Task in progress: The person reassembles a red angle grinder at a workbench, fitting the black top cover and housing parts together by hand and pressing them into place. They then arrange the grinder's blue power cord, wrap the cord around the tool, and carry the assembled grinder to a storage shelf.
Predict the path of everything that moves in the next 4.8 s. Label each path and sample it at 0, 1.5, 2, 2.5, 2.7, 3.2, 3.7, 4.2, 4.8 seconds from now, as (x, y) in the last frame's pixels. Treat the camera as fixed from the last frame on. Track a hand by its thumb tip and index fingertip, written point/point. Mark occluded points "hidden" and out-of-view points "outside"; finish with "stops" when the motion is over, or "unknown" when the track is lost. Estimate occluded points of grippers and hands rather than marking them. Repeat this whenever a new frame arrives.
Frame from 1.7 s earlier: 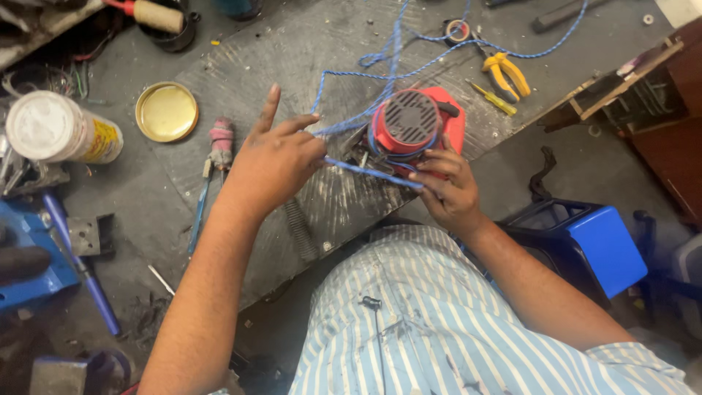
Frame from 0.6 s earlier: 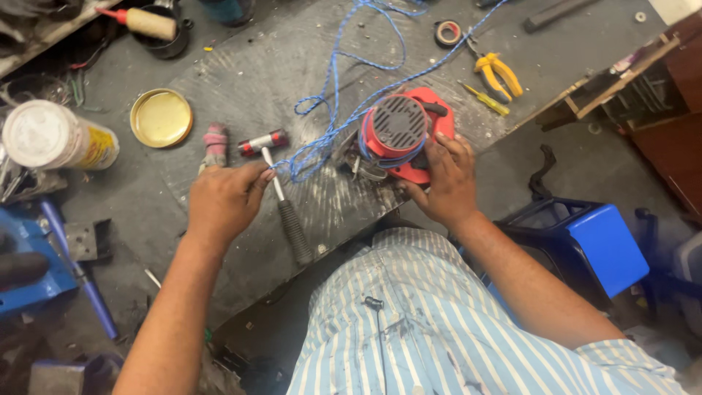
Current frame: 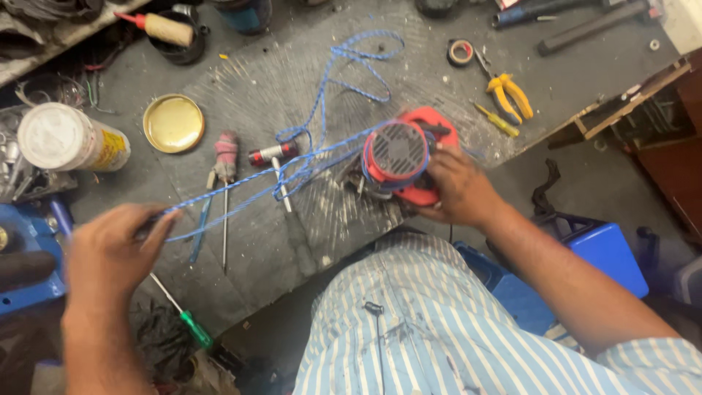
red angle grinder: (404, 157) (437, 142) (444, 145) (451, 156) (446, 167) (429, 206) (445, 262) stops
blue power cord: (302, 165) (347, 242) (357, 229) (383, 247) (373, 251) (351, 303) (320, 368) (383, 368) (389, 377)
left hand: (169, 217)/(156, 212) outside (382, 242)/(351, 248) (378, 300)/(388, 288) (370, 323)/(364, 327) outside outside outside/(398, 392) (397, 378)/(397, 353)
right hand: (414, 204)/(424, 162) (457, 191)/(450, 153) (455, 192)/(454, 155) (448, 189)/(452, 153) (449, 184)/(455, 152) (446, 182)/(454, 157) (416, 378)/(395, 349) (414, 356)/(412, 360) (416, 368)/(394, 359)

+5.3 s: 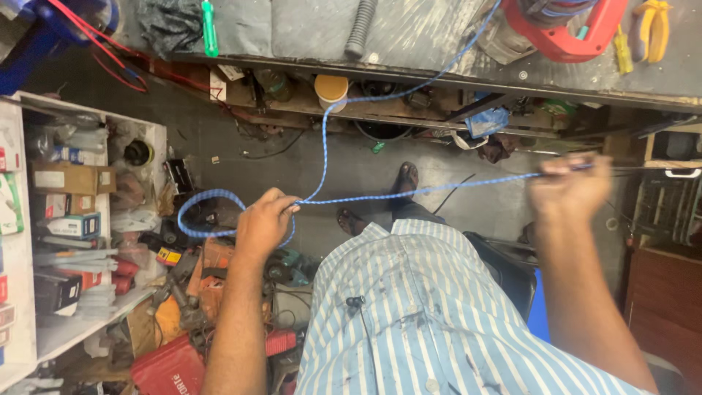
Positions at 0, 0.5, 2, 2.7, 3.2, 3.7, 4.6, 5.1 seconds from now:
blue power cord: (324, 192) (360, 167) (376, 165) (356, 225) (408, 208) (471, 149) (520, 196) (510, 177)
left hand: (299, 206)/(302, 197) (369, 238)/(369, 227) (401, 208)/(400, 207) (342, 221)/(341, 200) (382, 217)/(387, 210) (358, 216)/(360, 219) (378, 221)/(398, 191) (315, 192)/(316, 191)
right hand: (615, 152)/(593, 150) (389, 190)/(374, 172) (425, 70)/(401, 79) (364, 235)/(386, 230) (438, 216)/(436, 210) (660, 98)/(644, 141) (578, 304)/(552, 294) (580, 198)/(589, 182)

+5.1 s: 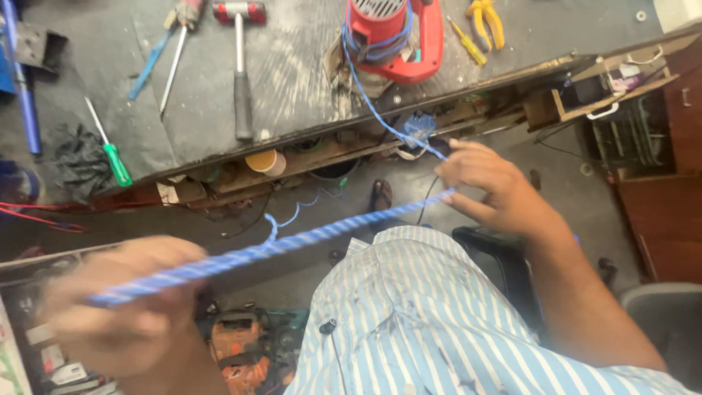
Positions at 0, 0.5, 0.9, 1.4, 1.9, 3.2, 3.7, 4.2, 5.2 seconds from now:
red angle grinder: (389, 33) (389, 33) (389, 33) (389, 33) (389, 33) (396, 10) stops
blue power cord: (351, 222) outside (335, 14) (313, 118) (315, 93) (357, 81) (350, 75) (345, 93) (373, 37)
left hand: (124, 329)/(152, 315) outside (194, 145)/(205, 153) (325, 262)/(314, 270) (272, 272)/(259, 280) (259, 111)/(254, 121) (367, 178)/(361, 168) (332, 224)/(326, 225) (224, 71)/(220, 72)
right hand: (454, 199)/(451, 185) outside outside (412, 129)/(388, 130) (350, 138)/(311, 134) (417, 52)/(415, 36) (386, 131)/(355, 130) (375, 134)/(358, 133) outside/(409, 12)

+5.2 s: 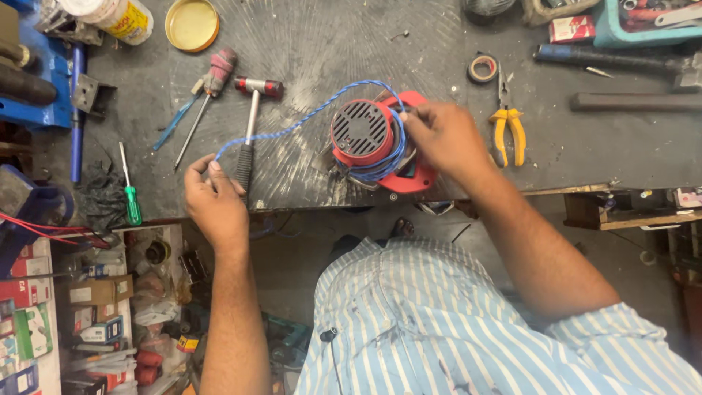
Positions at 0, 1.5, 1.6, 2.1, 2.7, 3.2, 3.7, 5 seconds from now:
blue power cord: (367, 148) (375, 163) (375, 154) (371, 170) (370, 179) (381, 175) (381, 160) (372, 171)
left hand: (216, 163)/(216, 160) (295, 119)/(299, 117) (290, 107)/(295, 103) (268, 166)/(266, 166) (332, 257)/(326, 249) (308, 218)/(307, 213) (328, 54)/(318, 54) (389, 242)/(377, 231)
right hand: (404, 117)/(410, 128) (428, 131)/(430, 139) (429, 125)/(429, 135) (405, 139)/(405, 123) (365, 251)/(355, 235) (407, 214)/(407, 201) (412, 146)/(421, 145) (392, 238)/(374, 217)

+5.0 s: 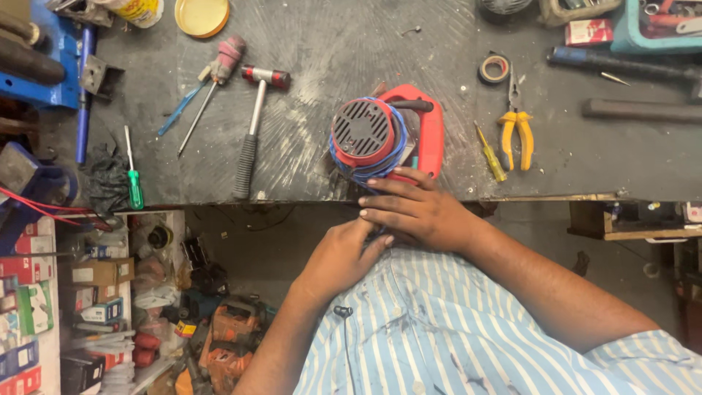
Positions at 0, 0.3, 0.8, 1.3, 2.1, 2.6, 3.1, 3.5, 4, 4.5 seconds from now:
red angle grinder: (384, 135) (384, 135) (384, 135) (383, 137) (359, 137) (359, 137) (359, 137) (359, 137) (361, 124) (366, 124)
blue power cord: (375, 168) (376, 171) (378, 165) (368, 173) (342, 153) (355, 158) (332, 160) (347, 162) (348, 161) (372, 148)
left hand: (388, 240)/(376, 228) (340, 233)/(339, 222) (301, 136)/(296, 126) (289, 204)/(287, 198) (220, 153)/(223, 143) (239, 141)/(244, 140) (256, 250)/(265, 242) (320, 94)/(321, 81) (314, 158)/(313, 158) (335, 177)/(324, 164)
right hand: (391, 236)/(374, 214) (395, 220)/(390, 209) (418, 161)/(426, 163) (407, 153)/(414, 147) (419, 178)/(420, 182) (391, 181)/(401, 158) (338, 232)/(333, 224) (417, 159)/(425, 155) (400, 135)/(425, 83) (421, 95)/(416, 94)

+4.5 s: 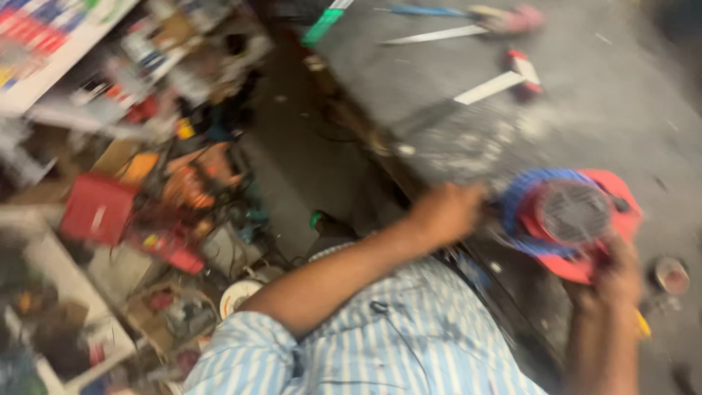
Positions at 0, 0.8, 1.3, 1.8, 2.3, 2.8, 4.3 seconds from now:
red angle grinder: (573, 219) (171, 242) (93, 237) outside hidden hidden hidden
blue power cord: (524, 219) (205, 237) (113, 226) (3, 181) hidden hidden hidden
left hand: (478, 208)/(483, 190) (223, 241)/(219, 224) (140, 247)/(133, 234) (93, 235)/(84, 236) (118, 237)/(123, 240) (70, 232)/(73, 231) outside
right hand: (607, 231)/(599, 222) (190, 236)/(171, 188) (124, 231)/(98, 222) (20, 176)/(18, 184) outside (70, 221)/(79, 220) (6, 294)/outside

